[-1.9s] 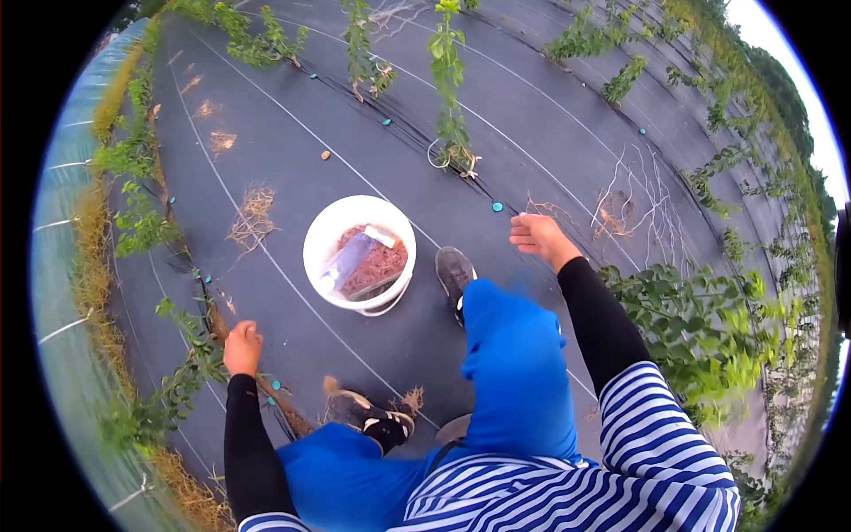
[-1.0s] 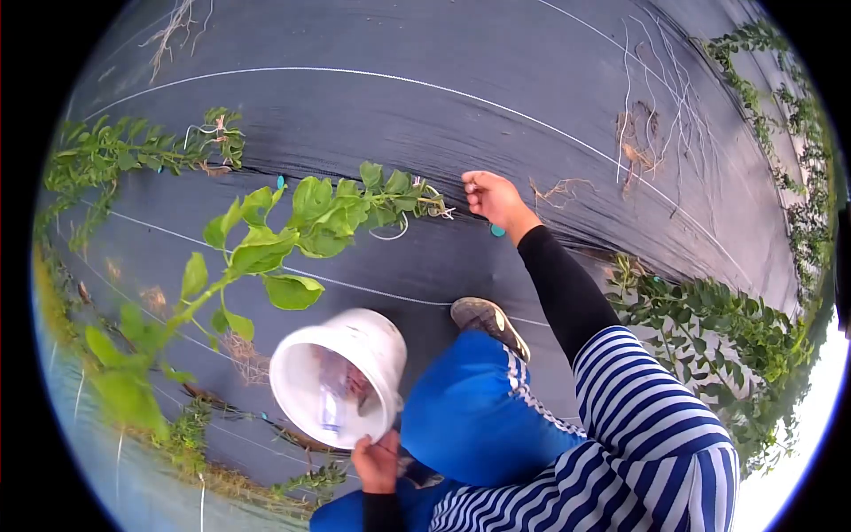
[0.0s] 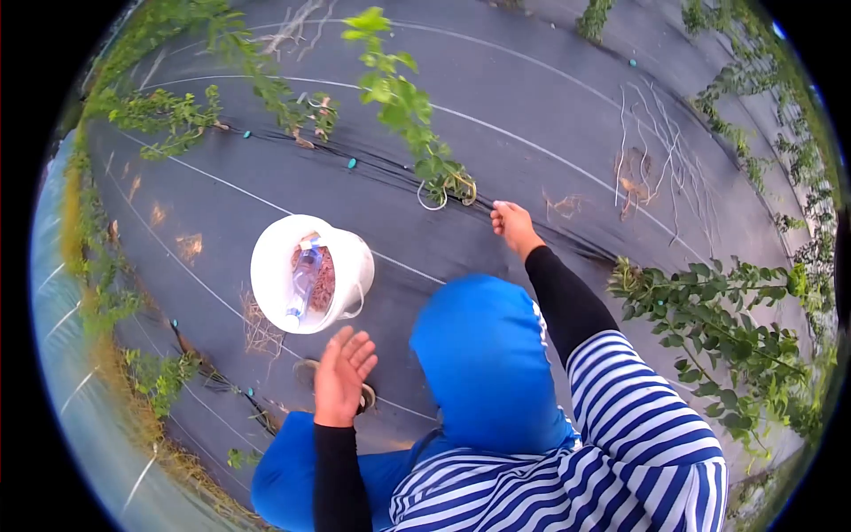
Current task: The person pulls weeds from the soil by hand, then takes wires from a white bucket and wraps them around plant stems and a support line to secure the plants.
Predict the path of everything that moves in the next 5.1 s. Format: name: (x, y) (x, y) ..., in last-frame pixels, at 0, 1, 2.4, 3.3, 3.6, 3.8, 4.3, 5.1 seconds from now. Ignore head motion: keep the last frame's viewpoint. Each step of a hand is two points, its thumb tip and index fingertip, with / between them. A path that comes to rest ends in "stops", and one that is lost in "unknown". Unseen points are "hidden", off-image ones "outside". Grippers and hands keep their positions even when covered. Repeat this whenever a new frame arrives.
bent white wire: (432, 197) (432, 197) (432, 197) (432, 197) (432, 197) (432, 197) (429, 202) (428, 146)
left hand: (330, 341)/(348, 329) (444, 200)/(438, 193) (445, 180)/(446, 184) (433, 209)/(440, 206) (425, 222)/(442, 212) (425, 220)/(438, 215) (424, 201)/(431, 206) (418, 171)/(420, 176)
right hand: (497, 203)/(493, 207) (460, 169)/(473, 177) (499, 188)/(488, 192) (468, 208)/(461, 208) (436, 241)/(432, 228) (439, 232)/(433, 220) (473, 179)/(474, 186) (469, 172)/(466, 176)

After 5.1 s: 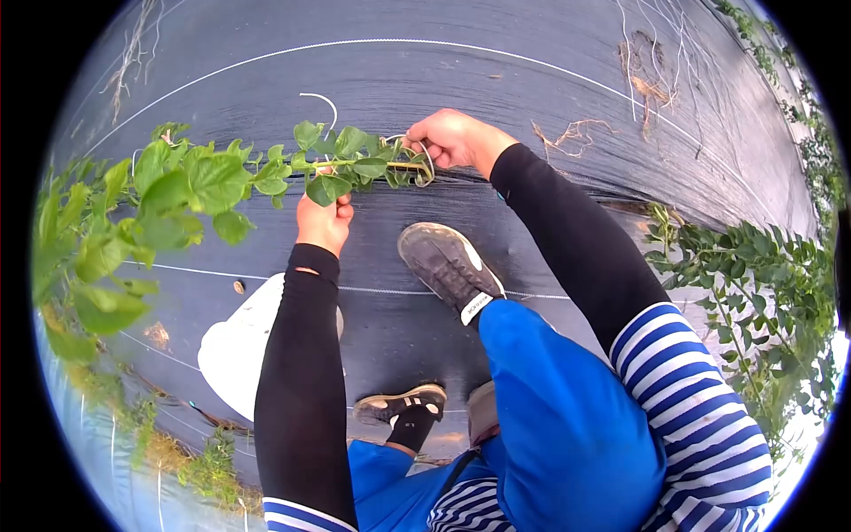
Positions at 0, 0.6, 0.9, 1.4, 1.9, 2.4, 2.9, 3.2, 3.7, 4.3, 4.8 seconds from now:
bent white wire: (330, 120) (441, 187) (386, 240) (325, 246) (276, 118) (362, 76) (424, 58) (409, 47) (491, 95) (533, 186) (529, 179)
left hand: (330, 169)/(337, 175) (354, 223)/(375, 223) (370, 281)/(417, 284) (262, 294)/(257, 329) (217, 100)/(223, 112) (254, 26)/(275, 46) (159, 371)/(183, 367) (251, 429)/(269, 426) (294, 426)/(313, 425) outside/(342, 528) outside
right hand: (410, 138)/(407, 146) (459, 209)/(450, 216) (439, 245)/(434, 241) (390, 249)/(379, 243) (422, 137)/(422, 127) (330, 48)/(325, 59) (428, 30)/(411, 33) (398, 37)/(386, 40) (514, 69)/(504, 71) (574, 230)/(565, 221) (616, 258)/(594, 264)

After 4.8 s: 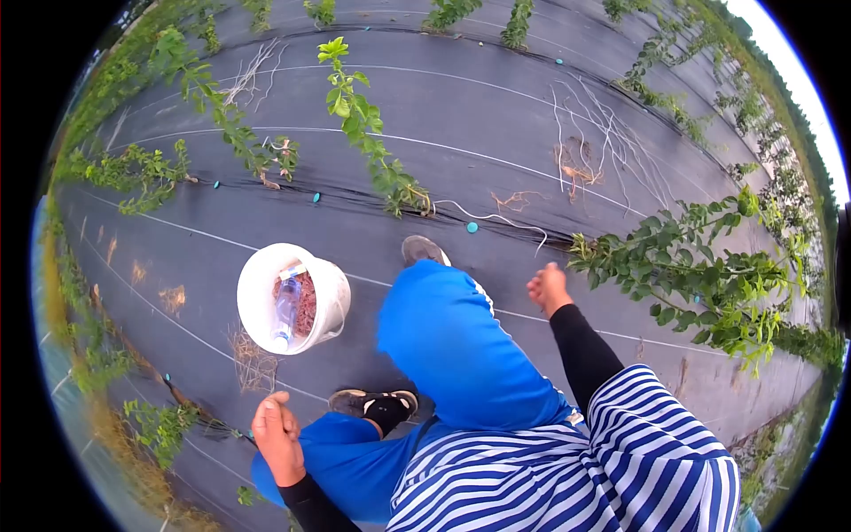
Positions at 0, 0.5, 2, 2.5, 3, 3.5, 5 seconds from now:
left hand: (267, 400)/(285, 399) (250, 407)/(267, 402) (234, 460)/(247, 448) (238, 442)/(253, 436) (229, 433)/(245, 430) (227, 414)/(250, 413) (342, 511)/(338, 509)
right hand: (544, 261)/(531, 272) (541, 270)/(546, 273) (471, 280)/(467, 287) (488, 306)/(486, 311) (530, 339)/(532, 342) (638, 236)/(638, 236) (285, 296)/(275, 274)

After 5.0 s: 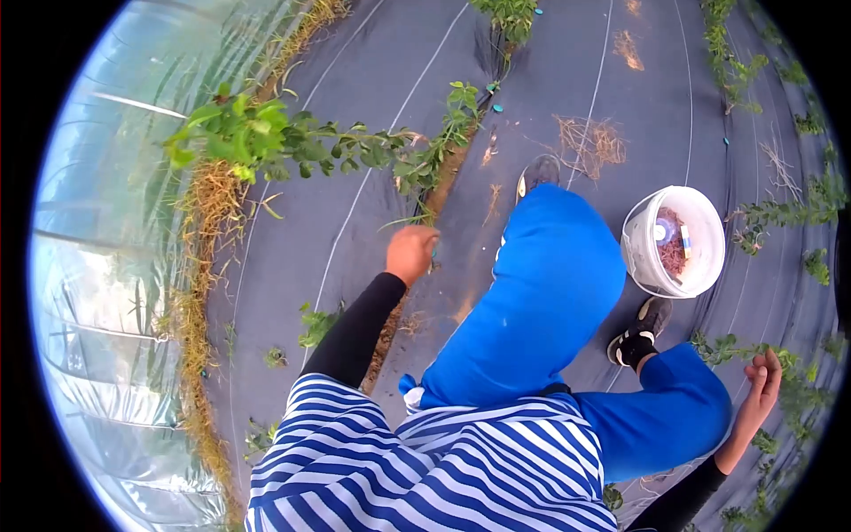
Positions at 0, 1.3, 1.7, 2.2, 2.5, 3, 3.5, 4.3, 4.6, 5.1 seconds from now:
left hand: (435, 240)/(434, 233) (429, 212)/(417, 213) (426, 206)/(417, 209) (425, 235)/(411, 239) (428, 224)/(419, 227) (461, 205)/(455, 202) (438, 174)/(434, 175) (430, 199)/(424, 201) (423, 207)/(413, 212) (423, 212)/(413, 216)
right hand: (764, 367)/(769, 351) (736, 355)/(730, 358) (734, 359)/(728, 361) (735, 354)/(729, 361) (736, 352)/(729, 360) (737, 354)/(729, 361) (737, 348)/(730, 355) stops

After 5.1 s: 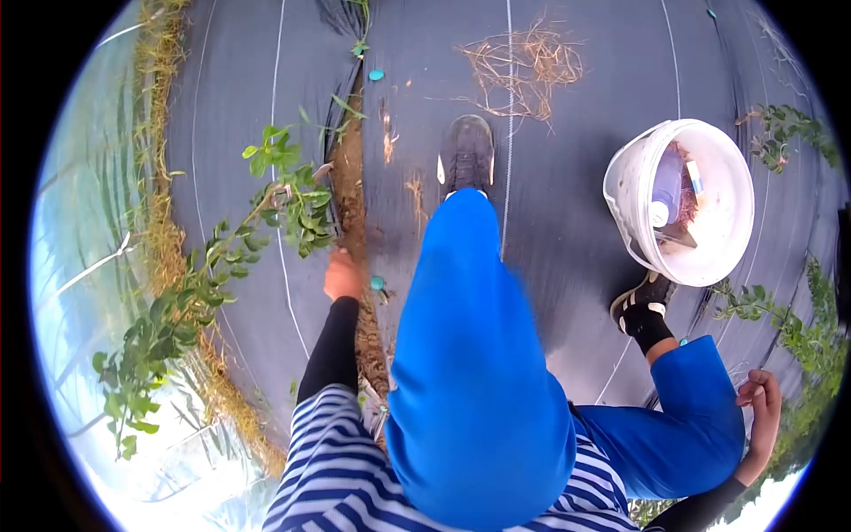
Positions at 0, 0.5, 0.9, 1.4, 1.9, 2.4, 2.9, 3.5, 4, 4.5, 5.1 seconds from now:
small weed with soil: hidden hidden hidden (386, 325) (394, 312) (269, 328) (249, 319) stops
grassy weed tuft: (336, 116) (336, 116) (336, 116) (336, 116) (336, 116) (336, 116) (336, 116) (314, 121) (337, 95) (304, 133) (336, 140)
left hand: (347, 249)/(341, 255) (320, 292)/(318, 295) (344, 313)/(339, 320) (362, 287)/(365, 293) (361, 281)/(367, 293) (270, 318)/(274, 322) (410, 163)/(407, 148) (358, 109)/(356, 117) (340, 98)/(334, 101) (348, 133)/(333, 133) (333, 125)/(326, 125)
right hand: (759, 381)/(751, 374) (755, 384)/(750, 374) (755, 379)/(749, 369) (752, 376)/(745, 369) (754, 377)/(747, 370) (753, 376)/(746, 369) (754, 374)/(748, 367) (765, 359)/(759, 354) (771, 347)/(763, 345) stops

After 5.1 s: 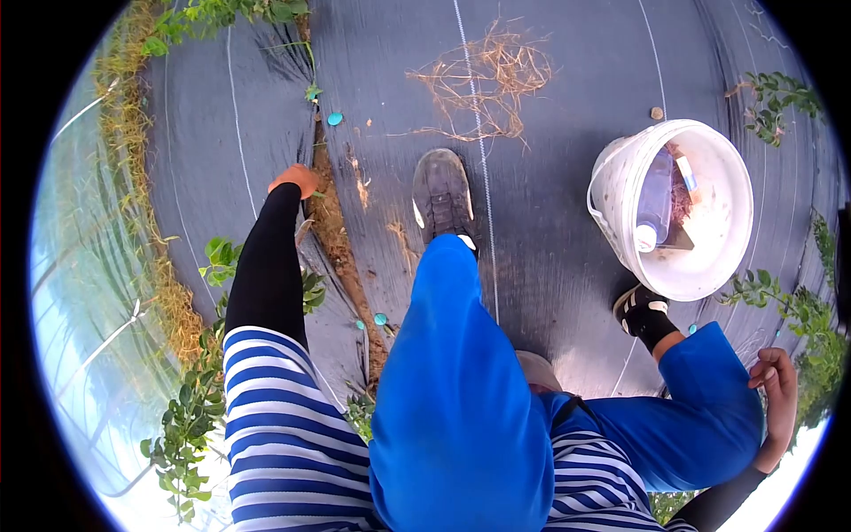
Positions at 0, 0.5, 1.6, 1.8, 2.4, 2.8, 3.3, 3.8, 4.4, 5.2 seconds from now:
grassy weed tuft: (311, 193) (305, 171) (312, 141) (290, 146) (354, 354) (237, 410) stops
left hand: (305, 176)/(299, 176) (320, 183)/(310, 187) (321, 144)/(310, 147) (290, 143)/(292, 151) (374, 335)/(371, 327) (278, 361)/(272, 362) (287, 319)/(300, 313) (300, 302)/(311, 292) (298, 293)/(306, 290) (329, 294)/(326, 285)
right hand: (770, 362)/(763, 355) (768, 364)/(762, 356) (769, 357)/(763, 350) (768, 358)/(763, 351) (765, 393)/(759, 375) (743, 419)/(743, 398) (752, 406)/(749, 396) unknown

